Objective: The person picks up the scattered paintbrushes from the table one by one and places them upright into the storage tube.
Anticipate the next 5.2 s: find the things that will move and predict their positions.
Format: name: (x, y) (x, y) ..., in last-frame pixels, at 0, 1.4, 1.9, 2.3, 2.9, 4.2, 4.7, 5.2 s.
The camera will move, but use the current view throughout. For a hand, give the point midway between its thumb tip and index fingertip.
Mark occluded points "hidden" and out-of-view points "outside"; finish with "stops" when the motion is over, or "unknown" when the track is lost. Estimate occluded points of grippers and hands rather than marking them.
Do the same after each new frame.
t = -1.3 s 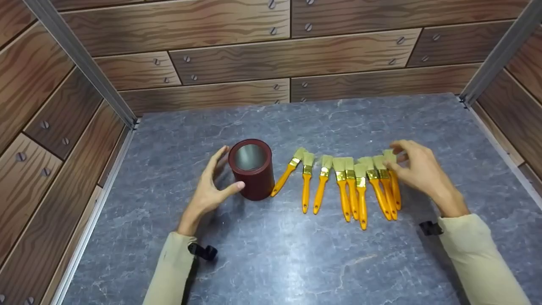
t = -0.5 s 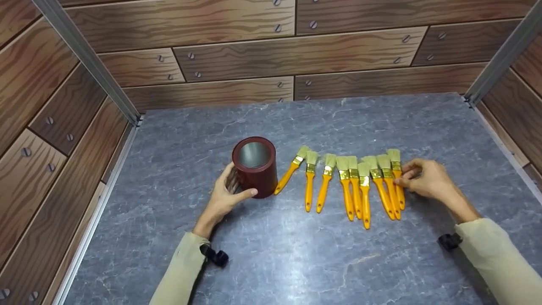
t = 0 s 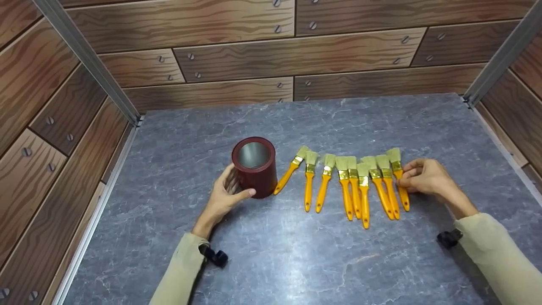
orange-handled paintbrush: (401, 179) (344, 131) (308, 123) (282, 119) (253, 135) (252, 158) stops
right hand: (402, 181) (350, 136) (315, 129) (289, 126) (261, 138) (297, 141) (337, 147) (364, 158)

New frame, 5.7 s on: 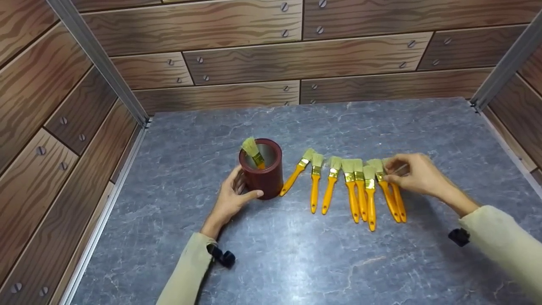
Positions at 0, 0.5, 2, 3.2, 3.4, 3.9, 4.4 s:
orange-handled paintbrush: (396, 190) (396, 189) (377, 163) (313, 130) (302, 129) (273, 118) (263, 120)
right hand: (388, 178) (399, 192) (379, 167) (319, 140) (308, 137) (280, 127) (271, 127)

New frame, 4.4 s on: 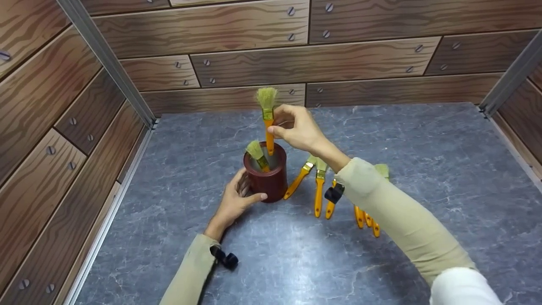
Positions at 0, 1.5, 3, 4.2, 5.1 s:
orange-handled paintbrush: (268, 123) (264, 160) stops
orange-handled paintbrush: (391, 196) (391, 196) (391, 197) (398, 191) (366, 150)
right hand: (276, 131) (330, 146) (389, 196) (398, 192) (370, 155)

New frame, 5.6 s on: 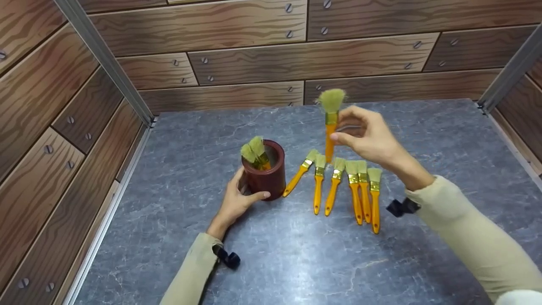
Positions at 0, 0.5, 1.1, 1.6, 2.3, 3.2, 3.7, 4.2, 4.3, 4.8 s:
orange-handled paintbrush: (330, 128) (294, 119) (272, 121) (269, 155) stops
right hand: (337, 137) (302, 129) (281, 131) (281, 132) (306, 148) (366, 181) (379, 202) (385, 202) stops

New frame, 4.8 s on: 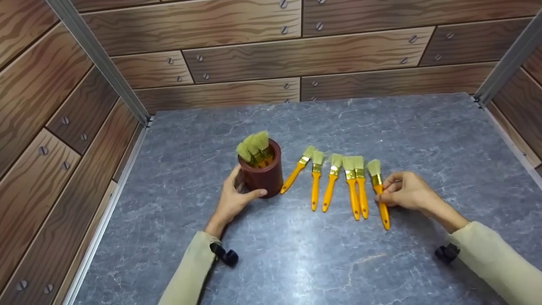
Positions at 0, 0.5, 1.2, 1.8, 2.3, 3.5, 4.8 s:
orange-handled paintbrush: (379, 194) (369, 180) (344, 151) (307, 132) (273, 125) (256, 160) (256, 160)
right hand: (383, 197) (373, 184) (349, 158) (314, 141) (281, 135) (304, 148) (364, 187)

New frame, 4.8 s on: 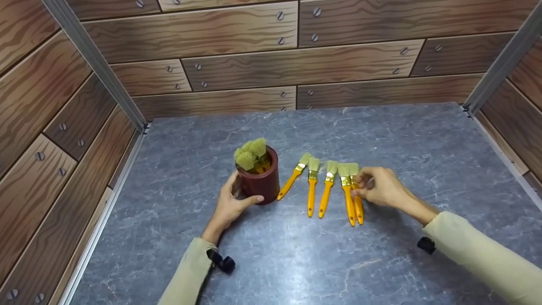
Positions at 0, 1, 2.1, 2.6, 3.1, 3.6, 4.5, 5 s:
orange-handled paintbrush: (357, 193) (359, 194) (361, 182) (348, 162) (318, 140) (290, 130) (261, 160) (261, 160)
right hand: (359, 193) (363, 197) (366, 185) (353, 170) (324, 152) (299, 141) (271, 141) (281, 145)

